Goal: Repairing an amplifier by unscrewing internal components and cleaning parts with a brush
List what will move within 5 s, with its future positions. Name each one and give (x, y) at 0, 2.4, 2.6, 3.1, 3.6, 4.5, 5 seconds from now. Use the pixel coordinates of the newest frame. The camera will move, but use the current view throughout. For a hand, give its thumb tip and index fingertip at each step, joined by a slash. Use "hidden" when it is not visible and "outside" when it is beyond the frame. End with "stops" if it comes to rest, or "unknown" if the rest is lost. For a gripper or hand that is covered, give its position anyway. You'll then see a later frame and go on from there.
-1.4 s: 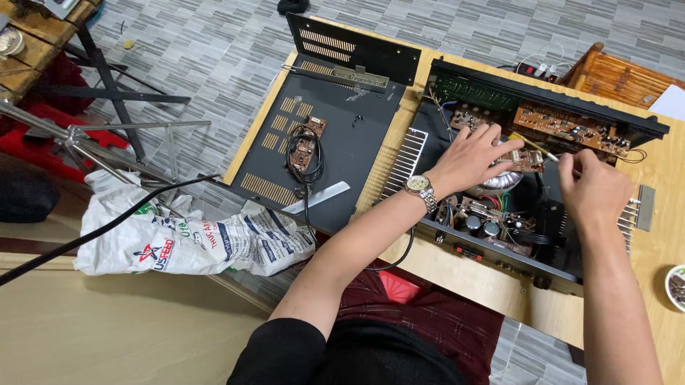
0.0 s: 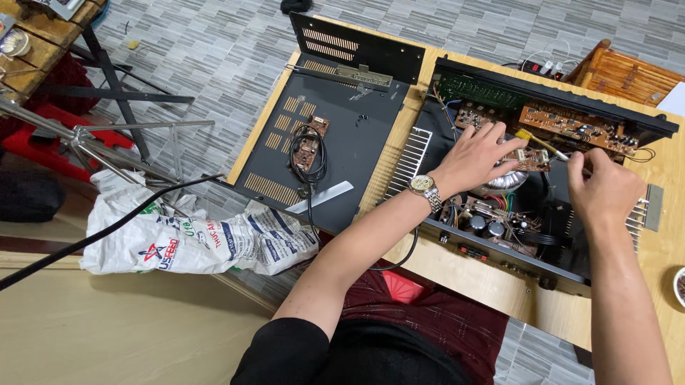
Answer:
long brown circuit board with white components: (518, 160) (513, 149) (518, 153) (510, 149) stops
left hand: (515, 163)/(523, 143) (521, 156)/(517, 130) (518, 160)/(520, 129) (513, 157)/(513, 125) (517, 154)/(516, 126) (512, 148)/(509, 123) (522, 156)/(511, 131)
right hand: (580, 151)/(586, 170) (573, 147)/(574, 155) (573, 158)/(583, 178) (576, 151)/(581, 166) (568, 151)/(574, 167) (584, 154)/(588, 171) (582, 157)/(588, 173)

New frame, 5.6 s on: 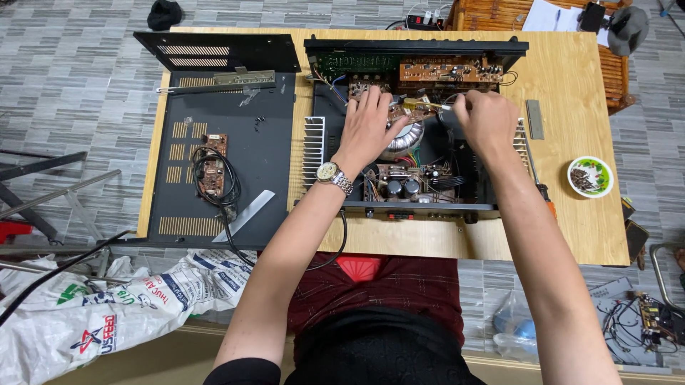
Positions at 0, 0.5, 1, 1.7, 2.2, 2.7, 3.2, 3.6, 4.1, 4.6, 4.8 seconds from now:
small brush with yellow head and white handle: (436, 105) (437, 108) (432, 106) (433, 100) (449, 82) (463, 77) (461, 106) (467, 89) (453, 100) (442, 111) (444, 112)
long brown circuit board with white components: (397, 114) (404, 114) (414, 111) (405, 109) (395, 112) (394, 114) (394, 114) (393, 117) stops
left hand: (408, 120)/(390, 104) (407, 121)/(403, 101) (415, 124)/(415, 109) (403, 123)/(408, 104) (404, 122)/(401, 100) (405, 124)/(404, 104) (407, 125)/(401, 96) stops
right hand: (458, 100)/(469, 112) (464, 104)/(472, 98) (465, 98)/(467, 95) (459, 93)/(466, 80) (457, 92)/(467, 106) (452, 95)/(455, 99) (454, 97)/(455, 97) (449, 94)/(460, 108) (467, 97)/(450, 90) (450, 113)/(445, 113) (444, 111)/(450, 113)

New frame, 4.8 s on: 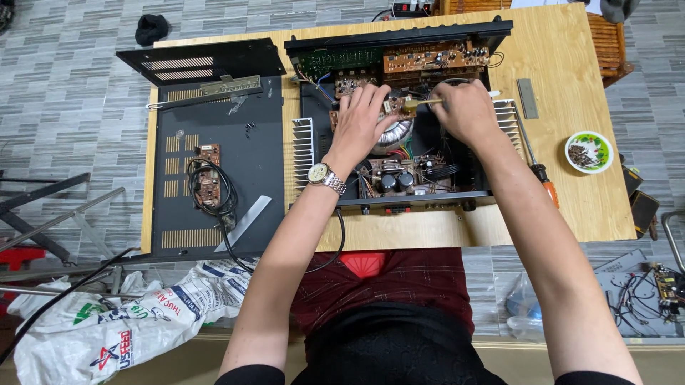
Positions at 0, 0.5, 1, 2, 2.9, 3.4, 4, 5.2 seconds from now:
small brush with yellow head and white handle: (433, 101) (432, 104) (436, 94) (429, 97) (433, 94) (418, 102) (417, 108) (420, 99)
left hand: (396, 117)/(390, 91) (398, 118)/(391, 92) (398, 119)/(391, 92) (397, 119)/(391, 92) (397, 120)/(390, 93) (398, 123)/(394, 94) (398, 122)/(394, 93) (342, 105)/(343, 104)
right hand: (434, 100)/(440, 100) (428, 95)/(445, 108) (421, 100)/(442, 94) (430, 84)/(445, 105) (435, 84)/(449, 104) (422, 96)/(430, 104) (419, 100)/(438, 111) (423, 103)/(428, 101)

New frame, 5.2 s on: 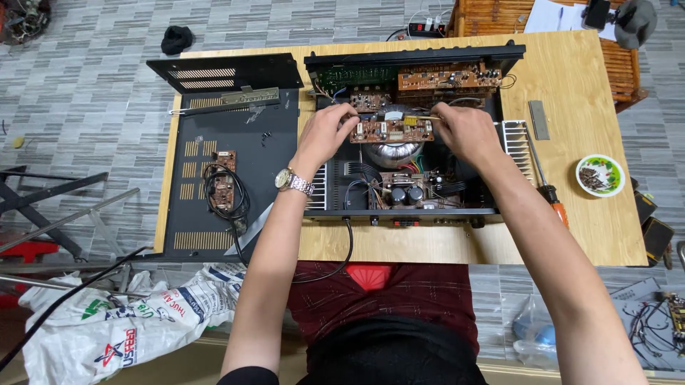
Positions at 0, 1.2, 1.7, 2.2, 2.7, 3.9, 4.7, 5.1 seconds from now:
small brush with yellow head and white handle: (432, 118) (416, 111) (412, 129) (412, 123) (413, 120) (395, 125) (420, 136) (406, 141)
left hand: (357, 120)/(358, 119) (351, 121)/(357, 120) (353, 122)/(355, 121) (353, 122)/(354, 123) (351, 120)/(355, 121) (352, 121)/(355, 117) (351, 125)/(346, 129) (349, 125)/(348, 131)
right hand: (436, 121)/(440, 119) (436, 113)/(443, 110) (432, 119)/(442, 119) (431, 119)/(442, 118) (433, 115)/(445, 117) (418, 130)/(424, 122) (438, 160)/(443, 148) (425, 175)/(412, 168)

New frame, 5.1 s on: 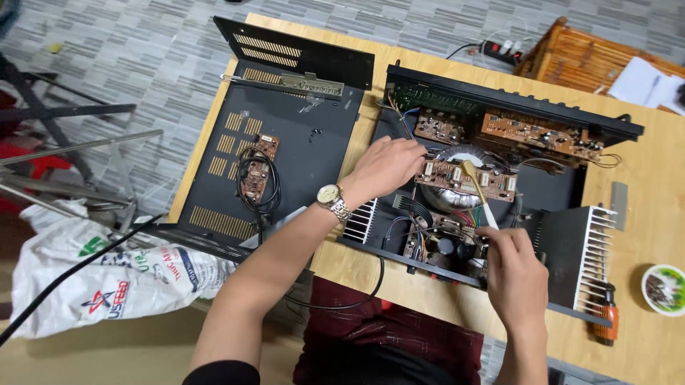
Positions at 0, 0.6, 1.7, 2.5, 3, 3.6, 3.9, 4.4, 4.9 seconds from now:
small brush with yellow head and white handle: (483, 200) (485, 195) (475, 192) (455, 201) (462, 204) (457, 194) (458, 205) (466, 219) (463, 218)
left hand: (421, 160)/(416, 164) (430, 160)/(417, 167) (425, 168)/(413, 168) (430, 171)/(422, 169) stops
right hand: (494, 246)/(481, 232) (488, 253)/(477, 227) (501, 238)/(490, 212) (474, 241)/(467, 211) (478, 240)/(469, 218) (471, 228)/(464, 203) (475, 242)/(465, 218) (488, 257)/(477, 232) (485, 255)/(473, 233)

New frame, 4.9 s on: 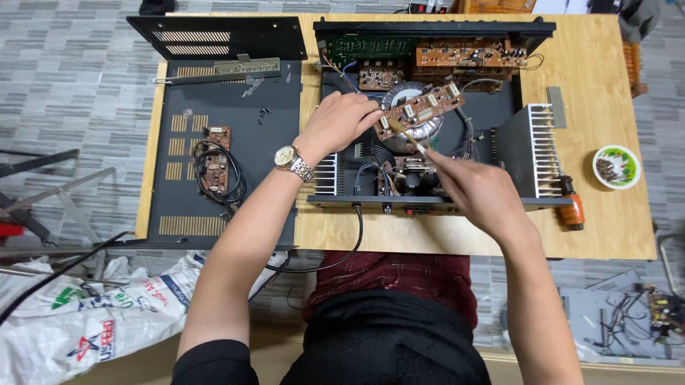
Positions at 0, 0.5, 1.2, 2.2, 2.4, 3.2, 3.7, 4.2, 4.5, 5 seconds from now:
small brush with yellow head and white handle: (416, 144) (413, 135) (426, 142) (414, 123) (423, 138) (434, 135) (428, 116) (427, 111) (431, 114) (435, 113)
left hand: (381, 116)/(372, 122) (380, 115)/(371, 121) (382, 117)/(373, 122) (380, 117)/(375, 118) (381, 116)/(377, 117) (380, 116)/(377, 117) (379, 113)/(372, 118) (377, 110)/(375, 112) (374, 107)/(376, 97) (372, 107)/(371, 103)
right hand: (443, 171)/(429, 156) (443, 165)/(429, 149) (455, 171)/(441, 152) (440, 154)/(425, 133) (451, 165)/(434, 148) (465, 166)/(450, 147) (453, 140)/(440, 121) (451, 145)/(436, 118) (454, 142)/(443, 121) (455, 139)/(448, 121)

